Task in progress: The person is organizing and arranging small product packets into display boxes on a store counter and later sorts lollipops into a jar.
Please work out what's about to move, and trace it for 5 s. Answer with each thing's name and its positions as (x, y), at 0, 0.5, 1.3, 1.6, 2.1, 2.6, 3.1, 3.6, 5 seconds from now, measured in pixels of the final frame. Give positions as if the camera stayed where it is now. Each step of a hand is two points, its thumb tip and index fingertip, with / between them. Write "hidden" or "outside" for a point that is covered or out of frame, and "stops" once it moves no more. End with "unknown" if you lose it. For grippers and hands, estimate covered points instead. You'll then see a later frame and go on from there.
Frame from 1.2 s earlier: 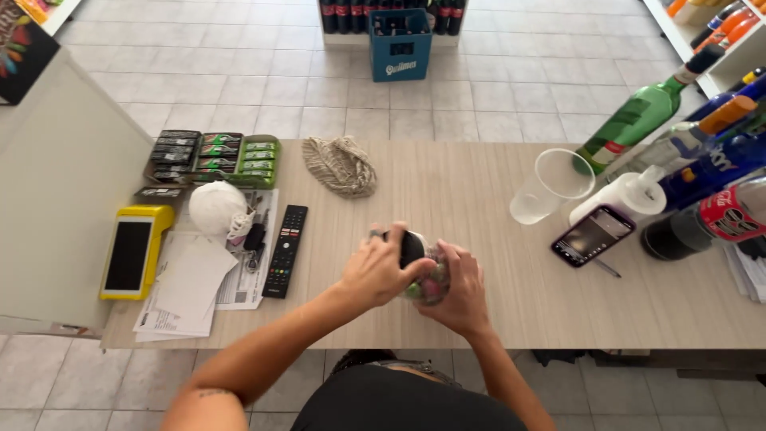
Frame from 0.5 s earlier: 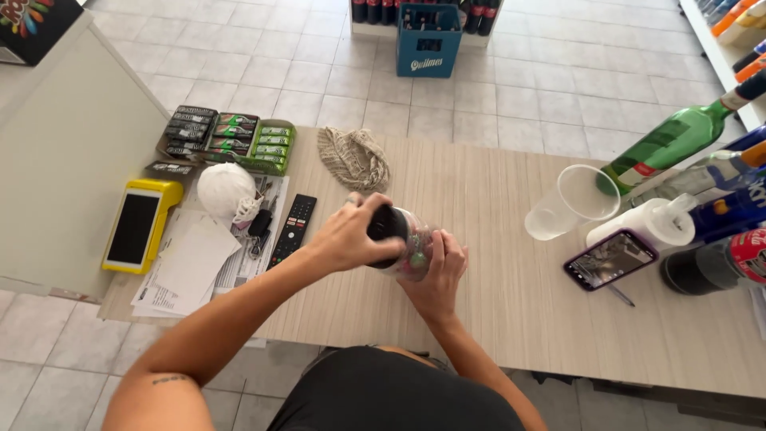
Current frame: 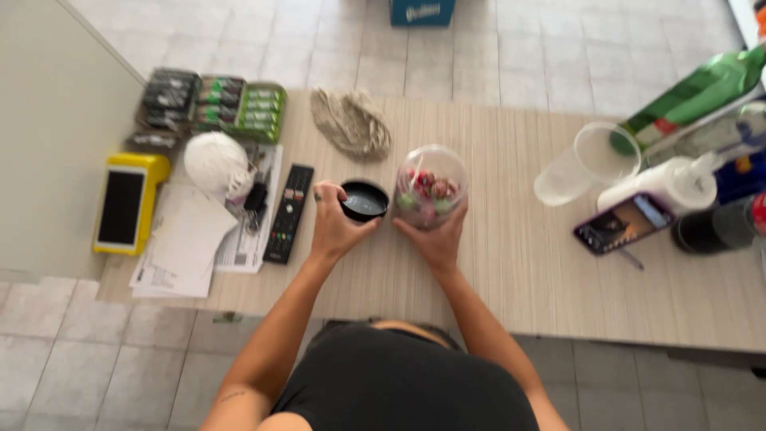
clear plastic lollipop jar: (429, 189) (421, 187) (416, 191) (415, 193) (413, 185) stops
dark green lollipop: hidden hidden hidden hidden (417, 152) (412, 198) (465, 208) hidden (470, 202)
red lollipop: hidden hidden hidden hidden (399, 144) (389, 191) (398, 264) hidden (458, 209)
left hand: (377, 220)/(342, 200) (387, 171)/(397, 165) (410, 186)/(411, 186) (411, 187)/(422, 189) (417, 161)/(429, 159) (413, 212)/(424, 182) (406, 277)/(408, 260) (464, 202)/(470, 190) (353, 259)/(360, 260)
right hand: (395, 221)/(461, 185) (392, 223)/(458, 194) (392, 222)/(455, 188) (392, 223)/(454, 188) (393, 222)/(449, 189) (438, 217)/(463, 191) (473, 219)/(474, 219) (472, 215)/(478, 212) (416, 164)/(413, 166)

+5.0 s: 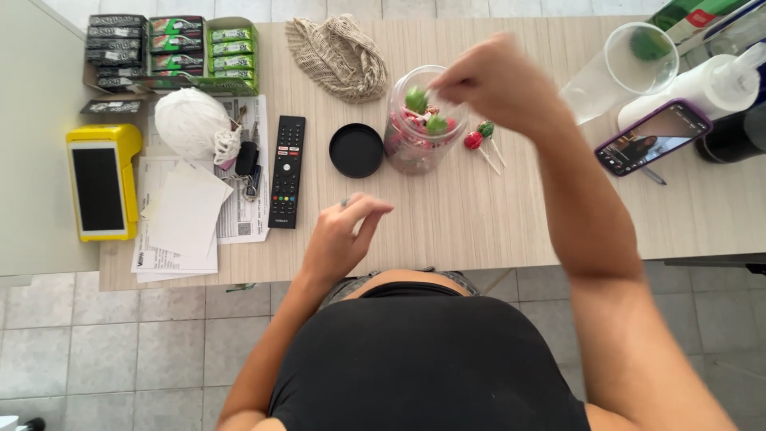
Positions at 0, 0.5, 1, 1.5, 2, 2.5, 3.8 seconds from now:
light green lollipop: (416, 101) (516, 156) (503, 126) (512, 125) stops
light green lollipop: (437, 123) (438, 183) (450, 170) (461, 159) (469, 151) stops
left hand: (382, 211)/(390, 212) (454, 192)/(458, 175) (474, 164)/(478, 169) (501, 153)/(495, 160) (418, 121)/(421, 121) (416, 124)/(414, 125) (474, 232)/(470, 229)
right hand: (441, 93)/(438, 95) (523, 170)/(528, 165) (508, 137)/(513, 132) (511, 175)/(522, 161) (528, 179)/(528, 171) (531, 182)/(529, 176) (531, 155)/(550, 143)

